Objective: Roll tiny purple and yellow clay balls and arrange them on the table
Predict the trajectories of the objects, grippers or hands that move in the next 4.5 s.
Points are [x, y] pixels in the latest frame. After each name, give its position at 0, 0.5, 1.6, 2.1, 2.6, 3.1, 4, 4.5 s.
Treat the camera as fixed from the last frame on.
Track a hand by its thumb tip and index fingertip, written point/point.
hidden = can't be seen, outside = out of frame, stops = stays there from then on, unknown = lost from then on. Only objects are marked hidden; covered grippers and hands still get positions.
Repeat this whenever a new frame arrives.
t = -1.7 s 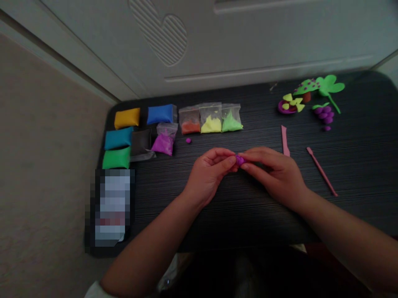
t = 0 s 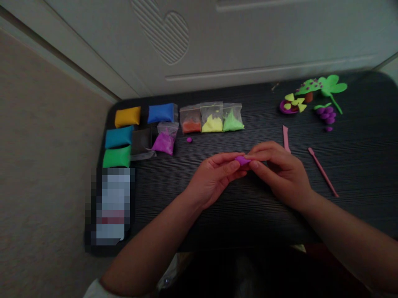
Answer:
larger purple clay piece: [243, 161] [246, 172] [244, 174] [239, 166] hidden hidden [234, 156] [229, 158]
left hand: [240, 163]/[243, 155] [245, 173]/[242, 166] [245, 170]/[244, 159] [246, 170]/[245, 153] [226, 149]/[232, 159] [237, 157]/[238, 167] [235, 156]/[242, 148] [238, 159]/[236, 154]
right hand: [252, 166]/[244, 160] [248, 180]/[237, 166] [243, 182]/[238, 169] [247, 175]/[236, 161] [253, 169]/[245, 151] [253, 168]/[247, 151] [251, 172]/[244, 155] [253, 171]/[245, 155]

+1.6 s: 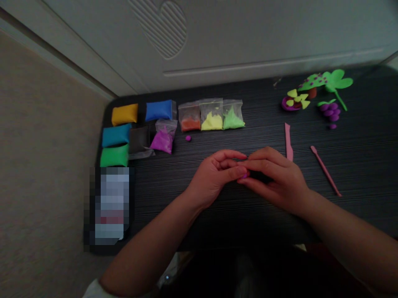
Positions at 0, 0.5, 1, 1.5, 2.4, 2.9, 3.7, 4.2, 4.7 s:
larger purple clay piece: [244, 174] [240, 165] hidden hidden [235, 154] [230, 156] [233, 162] [232, 156] [232, 160]
left hand: [246, 170]/[245, 157] [247, 170]/[246, 151] [227, 148]/[232, 158] [237, 156]/[238, 166] [236, 154]/[243, 147] [239, 158]/[237, 153] [247, 170]/[233, 161] [233, 153]/[241, 150] [241, 163]/[236, 158]
right hand: [244, 182]/[238, 168] [248, 175]/[237, 160] [254, 168]/[246, 150] [255, 168]/[248, 150] [252, 172]/[245, 154] stops

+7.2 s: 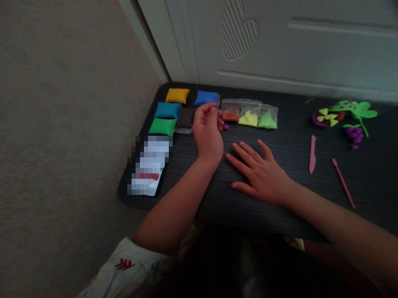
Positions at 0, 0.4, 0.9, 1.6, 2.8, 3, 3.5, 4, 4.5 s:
left hand: [214, 107]/[217, 107] [214, 108]/[217, 107] [213, 109]/[215, 109] [215, 111]/[218, 110] [218, 112]/[220, 110] [218, 113]/[220, 110] [219, 113]/[221, 111] stops
right hand: [234, 185]/[227, 156] [248, 175]/[246, 148] [250, 174]/[250, 146] [237, 188]/[232, 159] [230, 182]/[227, 154] [249, 153]/[247, 128] [258, 140]/[254, 129] [261, 139]/[257, 126] [259, 149]/[258, 135]

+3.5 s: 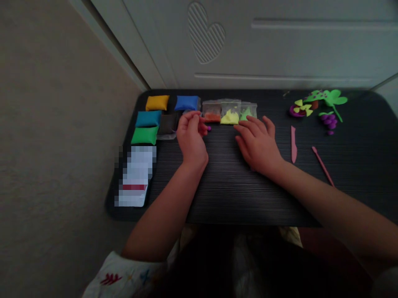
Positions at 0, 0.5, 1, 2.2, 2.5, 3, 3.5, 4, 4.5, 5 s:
larger purple clay piece: hidden [254, 169] hidden hidden [256, 169] [257, 158] [263, 148] [259, 146] stops
left hand: [197, 116]/[199, 114] [198, 115]/[201, 115] [199, 116]/[202, 115] [199, 116]/[201, 115] [198, 116]/[200, 115] [221, 121]/[224, 120] [257, 147]/[265, 153] [254, 144]/[262, 150] stops
right hand: [239, 138]/[235, 128] [241, 137]/[237, 125] [241, 147]/[240, 133] [225, 181]/[223, 159] [259, 150]/[251, 138] [258, 166]/[257, 157] [259, 157]/[259, 144] [259, 159]/[263, 139] [258, 157]/[259, 146] [257, 157]/[254, 146]

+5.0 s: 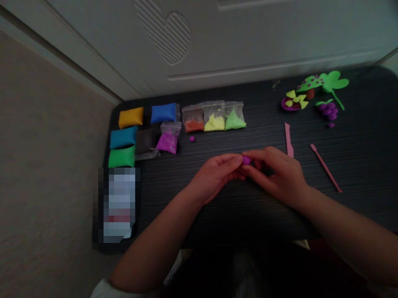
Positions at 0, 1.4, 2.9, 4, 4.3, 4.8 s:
larger purple clay piece: [246, 161] [296, 115] [315, 122] stops
small purple clay ball: [192, 139] [192, 138] hidden [222, 147] [226, 145] [227, 147]
left hand: [243, 158]/[253, 163] [202, 142]/[197, 134] [231, 142]/[234, 144] [231, 146]/[228, 151] [228, 142]/[234, 142] [232, 145]/[233, 142]
right hand: [247, 170]/[242, 158] [296, 123]/[297, 115] [262, 134]/[251, 125] [247, 151]/[238, 140] [246, 150]/[238, 139] [374, 93]/[363, 89]

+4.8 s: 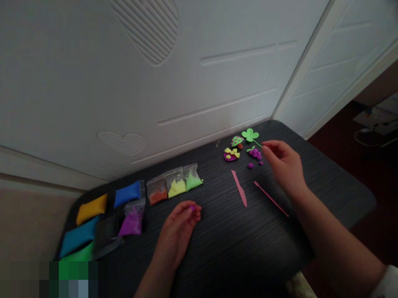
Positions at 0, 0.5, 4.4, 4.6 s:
right hand: [263, 149]/[261, 145] [260, 163]/[264, 164] [259, 169]/[255, 164] [258, 167]/[255, 164]

